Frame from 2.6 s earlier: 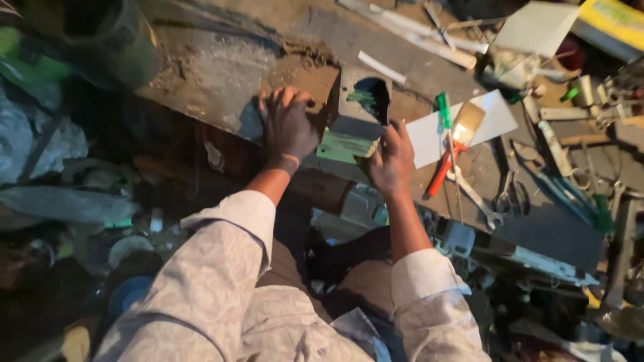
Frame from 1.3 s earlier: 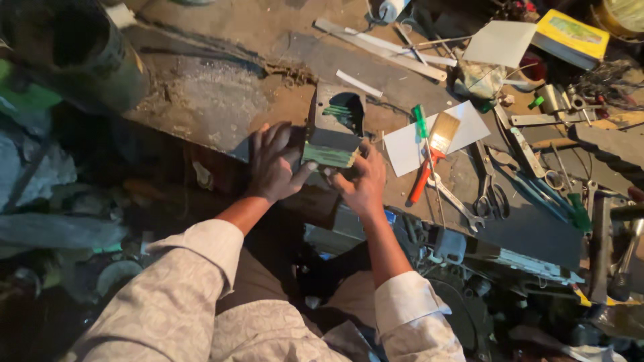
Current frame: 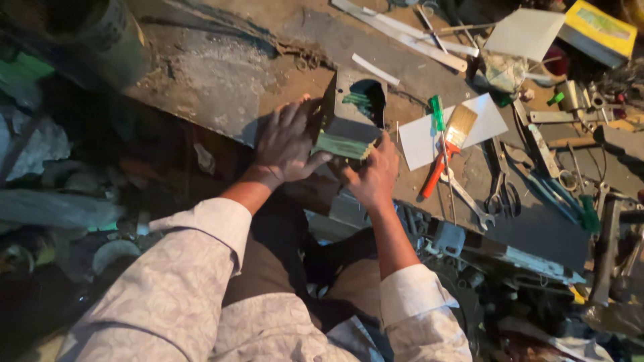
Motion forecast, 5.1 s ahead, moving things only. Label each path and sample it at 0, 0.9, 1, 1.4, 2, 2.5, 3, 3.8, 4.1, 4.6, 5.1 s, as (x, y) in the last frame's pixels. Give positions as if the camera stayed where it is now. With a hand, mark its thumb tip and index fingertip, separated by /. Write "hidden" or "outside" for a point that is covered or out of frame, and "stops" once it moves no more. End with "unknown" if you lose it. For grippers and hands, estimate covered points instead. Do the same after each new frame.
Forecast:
left hand: (333, 157)/(327, 109) (329, 158)/(326, 112) (329, 155)/(320, 110) (329, 154)/(320, 110) (331, 154)/(323, 110) (329, 155)/(323, 113) (329, 152)/(316, 110) (327, 153)/(321, 111) (327, 153)/(320, 109) (325, 153)/(319, 109) (324, 152)/(313, 115)

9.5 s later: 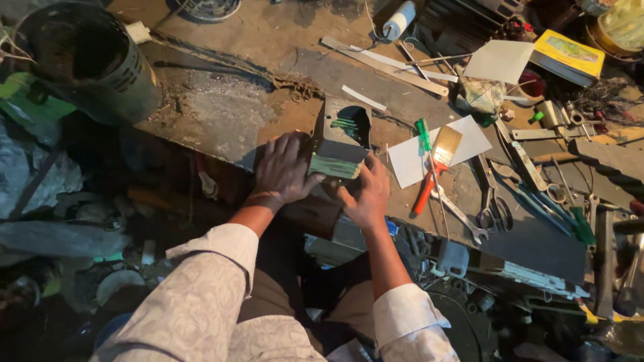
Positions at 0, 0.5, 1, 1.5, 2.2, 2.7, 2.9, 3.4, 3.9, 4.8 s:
white cylindrical capacitor with wires: (399, 20) (399, 20) (399, 20) (399, 20) hidden hidden hidden hidden hidden (401, 142)
left hand: (322, 177)/(314, 139) (323, 176)/(315, 142) (324, 177)/(316, 146) (323, 178)/(308, 152) (326, 185)/(315, 158) (321, 192)/(315, 161) (315, 186)/(309, 156) (302, 173)/(299, 151) (311, 176)/(302, 153) (301, 168)/(301, 145)
right hand: (339, 187)/(350, 158) (336, 187)/(346, 161) (336, 187)/(346, 160) (342, 186)/(352, 159) (354, 191)/(357, 173) (341, 201)/(349, 182) (339, 204)/(348, 187) (406, 85)/(408, 81) (446, 59)/(449, 58) (420, 130)/(432, 129)

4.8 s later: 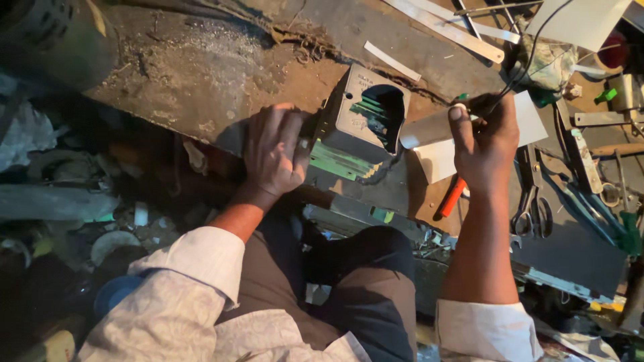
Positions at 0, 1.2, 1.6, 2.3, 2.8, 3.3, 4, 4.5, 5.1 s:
white cylindrical capacitor with wires: (435, 128) (400, 65) (380, 70) (373, 97) (373, 97) (373, 97) (405, 88) (430, 80) (418, 135)
left hand: (304, 146)/(306, 118) (312, 64)/(296, 35) (332, 72)/(317, 56) (331, 108)/(333, 69) (332, 114)/(331, 73) (331, 104)/(324, 64) (328, 82)/(316, 59) (318, 77)/(306, 45) (381, 28)/(358, 3)
right hand: (456, 106)/(471, 105) (399, 68)/(401, 37) (397, 75)/(397, 52) outside unknown

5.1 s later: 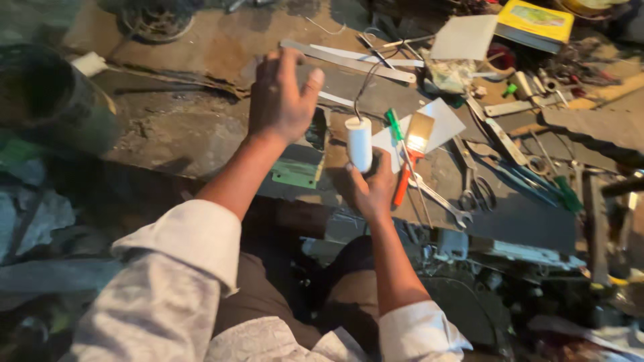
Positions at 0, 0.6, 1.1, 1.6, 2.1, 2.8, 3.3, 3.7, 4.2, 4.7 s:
left hand: (315, 75)/(296, 62) (345, 118)/(328, 100) (343, 137)/(342, 121) (338, 131)/(337, 122) (327, 131)/(331, 124) (328, 130)/(329, 125) (331, 125)/(329, 121) (333, 124)/(333, 120) (334, 127)/(336, 118) (339, 127)/(339, 117)
right hand: (351, 164)/(368, 150) (355, 159)/(369, 147) (356, 163)/(362, 147) (368, 160)/(358, 149) (378, 156)/(360, 150) (373, 159)/(359, 152) (370, 157)/(356, 151) (368, 159)/(357, 152) (370, 160)/(360, 151) (376, 156)/(364, 148)

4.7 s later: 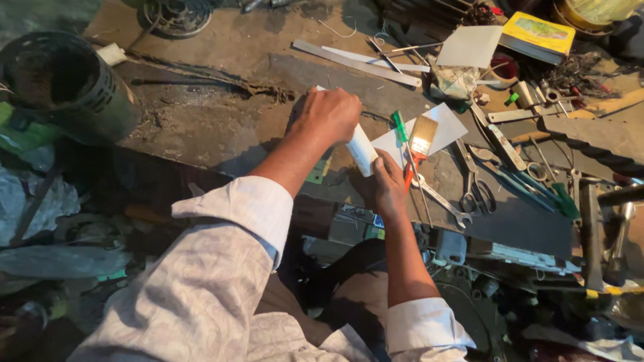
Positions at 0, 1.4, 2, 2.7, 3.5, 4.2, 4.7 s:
white cylindrical capacitor with wires: (361, 149) (538, 157) stops
left hand: (346, 127)/(346, 118) (343, 110)/(342, 95) (345, 100)/(338, 90) (350, 101)/(345, 88) (307, 165)/(295, 140) stops
right hand: (380, 157)/(369, 150) (524, 172)/(534, 168) (347, 172)/(352, 163) (317, 172)/(337, 149) (309, 185)/(320, 155) (315, 184)/(321, 155) (315, 185)/(326, 150)

